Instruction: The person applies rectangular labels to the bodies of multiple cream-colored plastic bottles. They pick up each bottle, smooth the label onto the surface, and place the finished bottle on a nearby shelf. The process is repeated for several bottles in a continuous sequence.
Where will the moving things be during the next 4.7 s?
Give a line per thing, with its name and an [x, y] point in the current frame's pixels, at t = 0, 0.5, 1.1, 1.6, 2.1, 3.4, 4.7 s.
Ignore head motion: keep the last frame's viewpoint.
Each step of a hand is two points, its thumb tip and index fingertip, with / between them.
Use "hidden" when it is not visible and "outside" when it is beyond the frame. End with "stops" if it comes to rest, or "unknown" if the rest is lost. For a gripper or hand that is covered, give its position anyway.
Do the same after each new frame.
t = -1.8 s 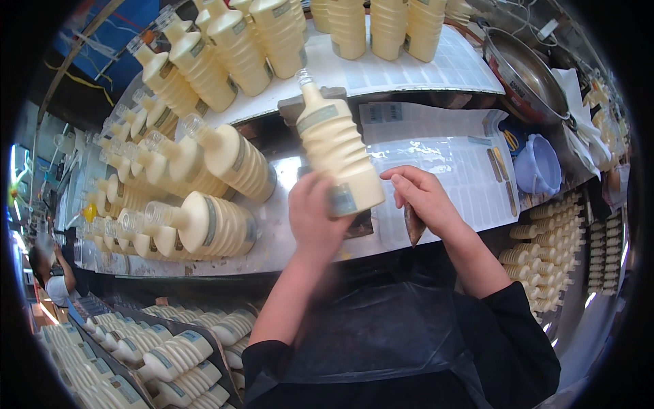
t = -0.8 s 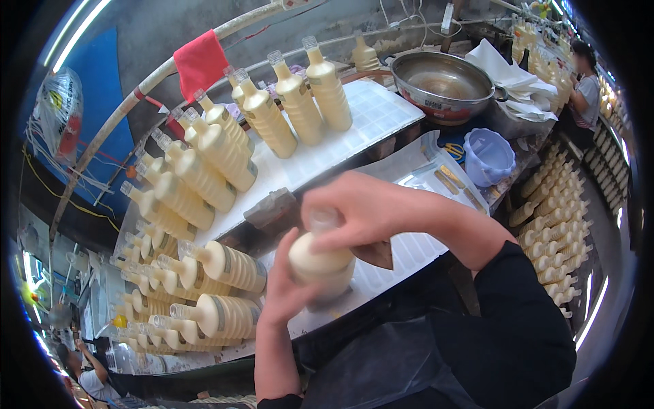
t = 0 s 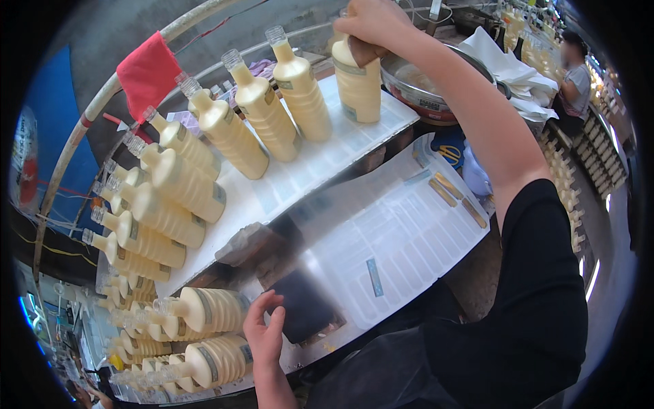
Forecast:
cream ribbed bottle: hidden hidden [512, 321] [508, 325] [497, 310] [280, 282] [275, 282]
brown scraper card: [365, 51] [420, 89] hidden hidden [513, 317] [356, 312] hidden
teal strip label: [374, 277] [374, 277] [374, 277] [374, 277] hidden hidden [421, 266]
left hand: [282, 309]/[273, 292] [313, 283]/[304, 260] [358, 262]/[360, 241] [352, 255]/[347, 236] [414, 265]/[413, 249] [289, 294]/[249, 277] [268, 296]/[245, 277]
right hand: [334, 25]/[356, 26] [380, 51]/[383, 38] [529, 303]/[535, 309] [520, 324]/[523, 326] [516, 305]/[518, 307] [323, 283]/[311, 259] [436, 271]/[438, 284]

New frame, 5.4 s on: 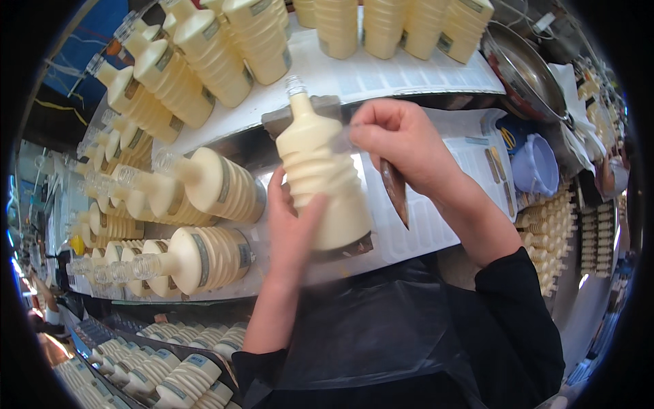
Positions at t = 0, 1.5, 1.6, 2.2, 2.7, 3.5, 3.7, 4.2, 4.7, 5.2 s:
brown scraper card: [395, 192] [368, 180] [369, 180] [373, 178] [373, 178] [391, 189] [392, 190] [375, 178] [391, 181] [382, 202]
teal strip label: [339, 143] [312, 144] [311, 144] [314, 143] [315, 144] [322, 140] [322, 141] [319, 142] [323, 142] [310, 146]
left hand: [323, 195]/[287, 167] [281, 145]/[277, 138] [282, 146]/[277, 138] [281, 148]/[280, 139] [284, 146]/[281, 136] [327, 181]/[288, 153] [306, 167]/[280, 144] [298, 149]/[286, 138] [313, 170]/[282, 143] [300, 173]/[280, 143]
right hand: [349, 137]/[353, 145] [333, 128]/[330, 129] [333, 129]/[329, 129] [337, 127]/[333, 128] [335, 129]/[334, 130] [357, 145]/[344, 154] [358, 140]/[346, 142] [343, 131]/[340, 129] [359, 136]/[345, 149] [350, 151]/[335, 140]

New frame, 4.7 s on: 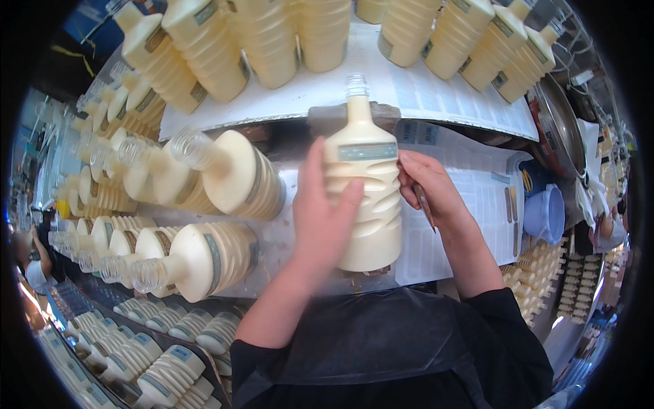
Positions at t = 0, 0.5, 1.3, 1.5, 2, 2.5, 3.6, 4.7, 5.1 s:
brown scraper card: [424, 207] [412, 227] [401, 206] [401, 205] [418, 150] [405, 140] [408, 198] [375, 154] [394, 115]
teal strip label: [367, 152] [348, 154] [351, 154] [351, 154] [349, 154] [343, 155] [358, 155] [368, 147] [371, 152]
left hand: [350, 181]/[317, 141] [335, 181]/[315, 141] [314, 149]/[313, 136] [315, 149]/[312, 137] [315, 148]/[311, 135] [311, 158]/[319, 142] [326, 148]/[325, 137] [313, 145]/[334, 134] [299, 145]/[333, 134]
right hand: [402, 153]/[381, 162] [392, 168]/[375, 151] [376, 146]/[382, 139] [376, 145]/[381, 140] [424, 115]/[405, 114] [415, 158]/[419, 142] [387, 142]/[369, 143] [381, 188]/[372, 170] [401, 123]/[404, 89]

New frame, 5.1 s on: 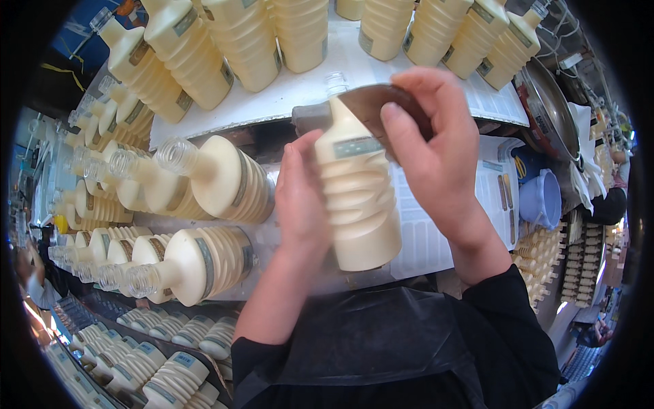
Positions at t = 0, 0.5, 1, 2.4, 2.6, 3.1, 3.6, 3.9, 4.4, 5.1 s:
cream ribbed bottle: [357, 192] [357, 194] [355, 191] [349, 190] [347, 191] [340, 188] [342, 188] [338, 185] [342, 182] [348, 178]
brown scraper card: [376, 108] [365, 101] [387, 112] [419, 205] [413, 198] [413, 192] hidden hidden hidden hidden
teal strip label: [359, 147] [351, 149] [354, 149] [336, 149] [332, 149] [326, 143] [328, 141] [328, 132] [333, 130] [343, 133]
square barcode label: [415, 127] [415, 127] [415, 127] [415, 127] [413, 133] [406, 132] [433, 206] [442, 229] [438, 262] [366, 235]
left hand: [286, 144]/[320, 132] [285, 144]/[324, 132] [317, 146]/[316, 135] [358, 222]/[300, 178] [352, 223]/[297, 179] [339, 221]/[296, 175] [342, 217]/[296, 173] [336, 209]/[292, 168] [349, 249]/[298, 197] [336, 214]/[310, 188]
right hand: [384, 116]/[384, 82] [375, 105]/[376, 77] [395, 116]/[398, 92] [421, 162]/[415, 153] [418, 167]/[411, 145] [420, 166]/[411, 144] [436, 246]/[434, 214] [449, 254]/[445, 233] [439, 270]/[439, 262] [372, 264]/[374, 260]

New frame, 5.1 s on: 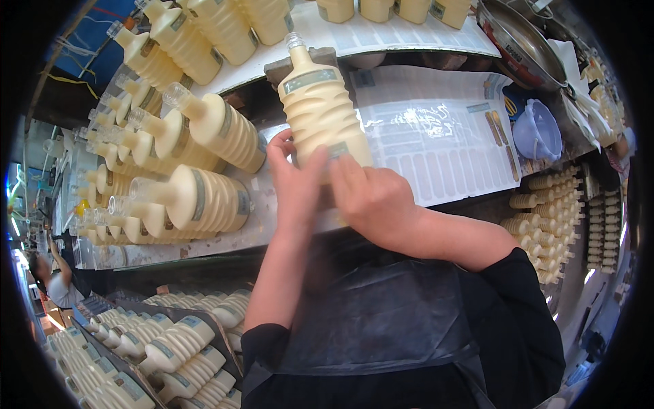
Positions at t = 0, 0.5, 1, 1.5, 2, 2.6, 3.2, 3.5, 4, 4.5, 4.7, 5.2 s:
brown scraper card: hidden [380, 202] [383, 201] [382, 201] [384, 201] [383, 200] [345, 163] [345, 158] [348, 153] [350, 148] [341, 156] [352, 169]
left hand: [314, 147]/[293, 133] [320, 163]/[291, 137] [327, 166]/[291, 139] [323, 167]/[291, 140] [327, 169]/[293, 139] [331, 170]/[293, 139] [323, 167]/[291, 143] [314, 157]/[296, 141] [291, 160]/[296, 141] [303, 165]/[292, 143] [326, 158]/[287, 138] [318, 152]/[291, 136]
right hand: [351, 186]/[351, 180] [348, 159]/[368, 127] [348, 160]/[368, 131] [348, 159]/[365, 132] [347, 160]/[365, 132] [352, 153]/[365, 133] [371, 165]/[364, 162] [367, 181]/[358, 173] [332, 214]/[323, 205] [361, 164]/[355, 145] [356, 156]/[355, 133] [365, 189]/[355, 183]

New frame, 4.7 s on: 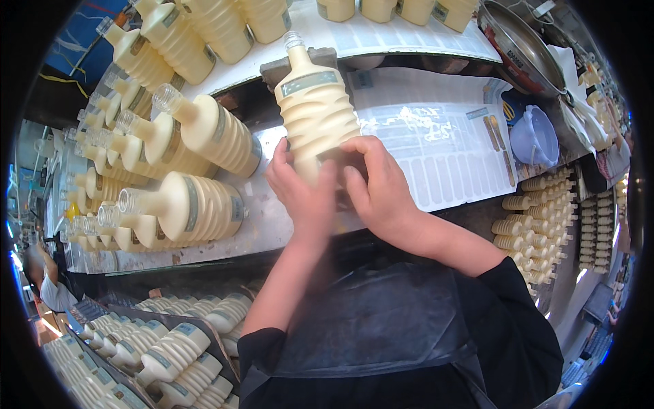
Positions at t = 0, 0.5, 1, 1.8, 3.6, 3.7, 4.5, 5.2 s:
brown scraper card: [340, 164] [351, 178] hidden hidden [450, 232] [448, 238] [428, 197] [382, 122]
gold strip label: [490, 134] [490, 134] [490, 134] [490, 134] [478, 164] [475, 169] [473, 185] [304, 67]
left hand: [323, 165]/[282, 143] [315, 158]/[286, 140] [286, 157]/[289, 140] [332, 188]/[288, 153] [307, 184]/[295, 154] [307, 184]/[294, 154] [326, 185]/[303, 151] [286, 128]/[268, 107]
right hand: [355, 163]/[355, 140] [364, 198]/[356, 192] [340, 222]/[323, 211] [341, 181]/[336, 159] [461, 201]/[461, 185] [461, 201]/[461, 184] [484, 191]/[481, 206] [340, 71]/[339, 81]

